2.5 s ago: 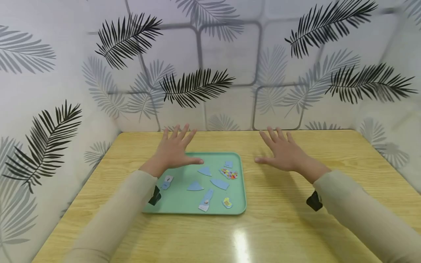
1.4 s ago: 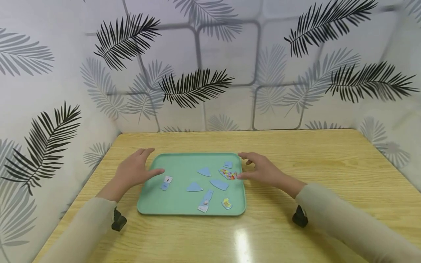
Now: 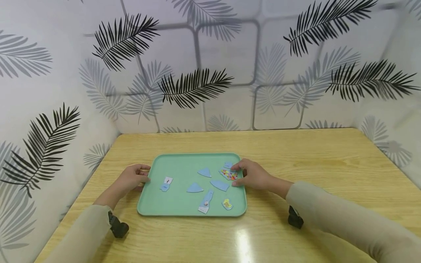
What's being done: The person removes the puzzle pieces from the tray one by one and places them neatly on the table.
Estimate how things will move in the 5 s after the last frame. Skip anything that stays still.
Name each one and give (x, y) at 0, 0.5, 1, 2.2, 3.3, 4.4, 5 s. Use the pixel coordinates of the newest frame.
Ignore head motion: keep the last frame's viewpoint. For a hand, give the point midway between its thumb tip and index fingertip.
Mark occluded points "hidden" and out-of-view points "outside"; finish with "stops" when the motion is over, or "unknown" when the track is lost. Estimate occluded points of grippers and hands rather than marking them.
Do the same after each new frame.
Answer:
colorful patterned puzzle piece: (229, 175) (229, 175) (227, 175) (227, 177) (240, 159) (259, 143) (260, 142)
right hand: (232, 173) (231, 172) (229, 173) (229, 174) (242, 159) (259, 144) (260, 141)

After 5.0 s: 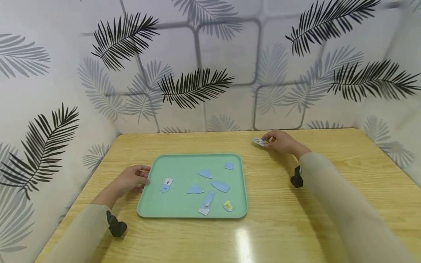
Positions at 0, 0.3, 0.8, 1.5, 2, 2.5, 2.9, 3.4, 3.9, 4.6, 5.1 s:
right hand: (261, 142) (260, 141) (260, 141) (259, 140) (258, 140) (258, 140) (259, 139) (260, 139) (253, 145) (238, 155) (231, 160)

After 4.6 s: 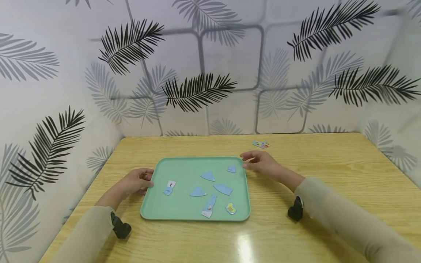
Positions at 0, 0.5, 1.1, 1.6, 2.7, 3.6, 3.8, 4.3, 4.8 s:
small blue puzzle piece: (232, 169) (232, 169) (232, 169) (232, 169) (233, 169) (242, 164) (247, 162) (256, 159) (261, 153)
right hand: (241, 158) (234, 163) (230, 165) (230, 167) (231, 167) (239, 162) (244, 159) (252, 156) (257, 151)

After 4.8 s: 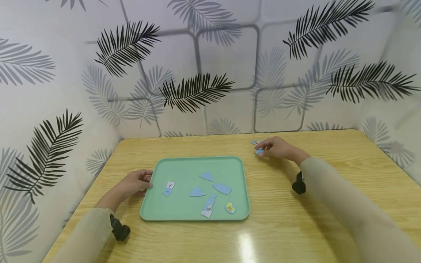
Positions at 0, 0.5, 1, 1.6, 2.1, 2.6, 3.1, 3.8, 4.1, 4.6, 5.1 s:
right hand: (255, 150) (256, 148) (257, 149) (257, 149) (256, 149) (256, 149) (258, 147) (257, 148) (252, 152) (243, 159) (233, 169)

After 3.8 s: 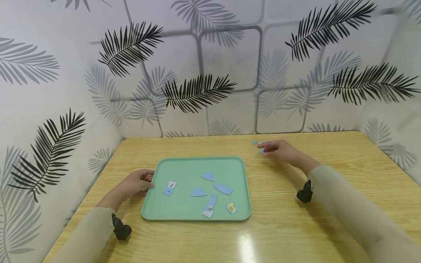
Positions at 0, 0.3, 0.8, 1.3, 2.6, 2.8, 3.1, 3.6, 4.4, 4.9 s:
long blue puzzle piece: (224, 188) (224, 188) (224, 188) (224, 188) (224, 188) (224, 188) (223, 188) (222, 189) (223, 182) (231, 175)
right hand: (258, 149) (254, 153) (244, 160) (234, 169) (222, 185) (222, 185) (221, 185) (221, 186) (223, 180) (230, 174)

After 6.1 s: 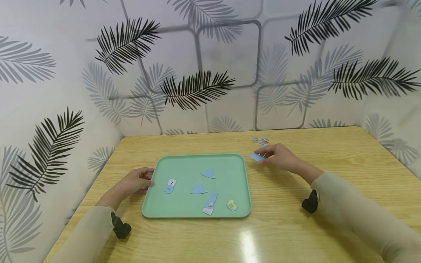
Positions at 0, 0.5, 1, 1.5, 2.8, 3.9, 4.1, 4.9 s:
long blue puzzle piece: (257, 158) (264, 156) (265, 154) (265, 154) (264, 154) (263, 155) (264, 155) hidden
right hand: (255, 156) (260, 154) (262, 152) (262, 153) (261, 153) (261, 152) (261, 151) (250, 160)

